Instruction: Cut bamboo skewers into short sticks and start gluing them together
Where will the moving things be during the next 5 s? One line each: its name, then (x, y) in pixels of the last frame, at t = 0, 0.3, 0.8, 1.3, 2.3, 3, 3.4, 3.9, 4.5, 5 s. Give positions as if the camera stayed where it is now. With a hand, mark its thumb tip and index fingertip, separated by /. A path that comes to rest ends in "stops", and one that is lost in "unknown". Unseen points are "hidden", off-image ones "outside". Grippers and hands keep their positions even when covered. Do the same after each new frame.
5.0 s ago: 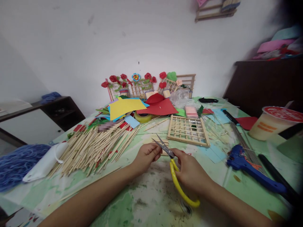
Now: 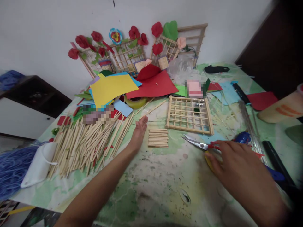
red and yellow handled scissors: (209, 149) (217, 155) (217, 155) (217, 155) (213, 155) (227, 157) (183, 155) (183, 155) (184, 158) (181, 157)
short bamboo stick: hidden (159, 137) (159, 137) (161, 133) (154, 134) (158, 136) (159, 142) (160, 145) (161, 147) (162, 149)
left hand: (136, 120)/(147, 116) (138, 121)/(149, 115) (134, 120)/(146, 115) (145, 126)/(149, 122) (156, 134)/(159, 134) (161, 137)/(163, 137) (164, 143)/(164, 143) (165, 147)/(165, 143) (166, 148)/(166, 154) (165, 150)/(168, 158)
right hand: (207, 155)/(209, 146) (177, 144)/(173, 145) (174, 142)/(171, 145) (171, 140)/(170, 144) (225, 163)/(217, 142) (223, 167)/(219, 148) (177, 159)/(179, 142) (174, 163)/(176, 140) (177, 162)/(177, 144) (174, 162)/(177, 140)

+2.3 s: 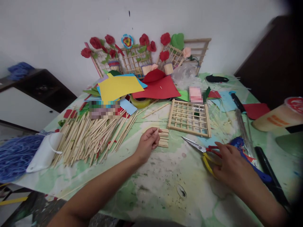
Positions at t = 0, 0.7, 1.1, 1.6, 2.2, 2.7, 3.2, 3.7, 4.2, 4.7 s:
red and yellow handled scissors: (209, 154) (222, 155) (183, 151) (182, 151) (183, 155) (181, 154) (184, 155) (186, 154) (185, 156) (185, 156)
short bamboo stick: (158, 131) (161, 133) (162, 139) (163, 141) (163, 143) (164, 145) (167, 145) (165, 141) (165, 145) (164, 146)
left hand: (159, 131)/(162, 132) (164, 135)/(165, 135) (167, 140)/(166, 141) (167, 143)/(166, 141) (168, 145)/(167, 151) (166, 147)/(168, 154) (169, 146)/(171, 153) (168, 142)/(169, 143) (169, 146)/(170, 148) (168, 147)/(170, 147)
right hand: (220, 164)/(214, 144) (217, 165)/(216, 149) (177, 156)/(179, 141) (174, 159)/(177, 139) (177, 159)/(178, 143) (173, 158)/(177, 139) (183, 159)/(178, 146) (180, 157)/(182, 141) (177, 161)/(179, 142) (177, 162)/(179, 142)

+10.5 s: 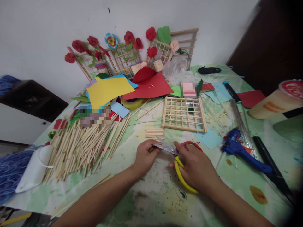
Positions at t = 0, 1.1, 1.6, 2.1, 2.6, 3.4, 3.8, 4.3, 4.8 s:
red and yellow handled scissors: (179, 158) (194, 128) (194, 126) (197, 129) stops
short bamboo stick: (157, 146) (159, 135) hidden hidden hidden hidden hidden hidden hidden
left hand: (161, 147)/(162, 146) (163, 135)/(164, 136) (135, 124)/(144, 119) (138, 124)/(149, 120) (136, 123)/(145, 118) (137, 122)/(147, 118) (160, 143)/(157, 123) (163, 140)/(160, 125) (163, 139)/(159, 124)
right hand: (174, 161)/(175, 143) (193, 131)/(193, 121) (185, 135)/(184, 124) (156, 157)/(165, 137) (156, 153)/(167, 133) (153, 152)/(164, 133) (159, 145)/(167, 131) (162, 146)/(167, 132) (162, 146)/(166, 131)

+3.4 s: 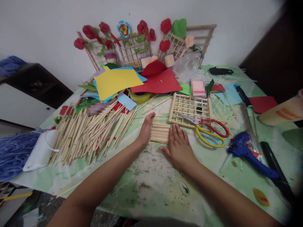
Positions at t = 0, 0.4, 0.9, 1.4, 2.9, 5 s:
large bundle of blue yarn: (15, 154) (15, 154) (15, 154) (15, 154) (15, 154) outside
left hand: (146, 115)/(155, 113) (167, 138)/(165, 119) (170, 136)/(167, 121) (170, 135)/(167, 120) (170, 138)/(165, 122) outside
right hand: (159, 146)/(170, 129) (166, 141)/(174, 128) (169, 141)/(174, 128) (169, 141)/(173, 128) (168, 142)/(172, 129) (166, 145)/(169, 132)

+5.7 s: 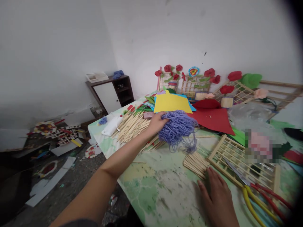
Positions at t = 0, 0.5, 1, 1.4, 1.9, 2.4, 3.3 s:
large bundle of blue yarn: (177, 128) (164, 118) stops
small tangle of blue yarn: (103, 120) (109, 112) (115, 105) (202, 157) (235, 150) outside (278, 175)
right hand: (201, 182)/(206, 169) (199, 182)/(204, 170) (199, 181)/(204, 169) (209, 164)/(207, 156) (300, 176)/outside outside (280, 169)/(269, 169)

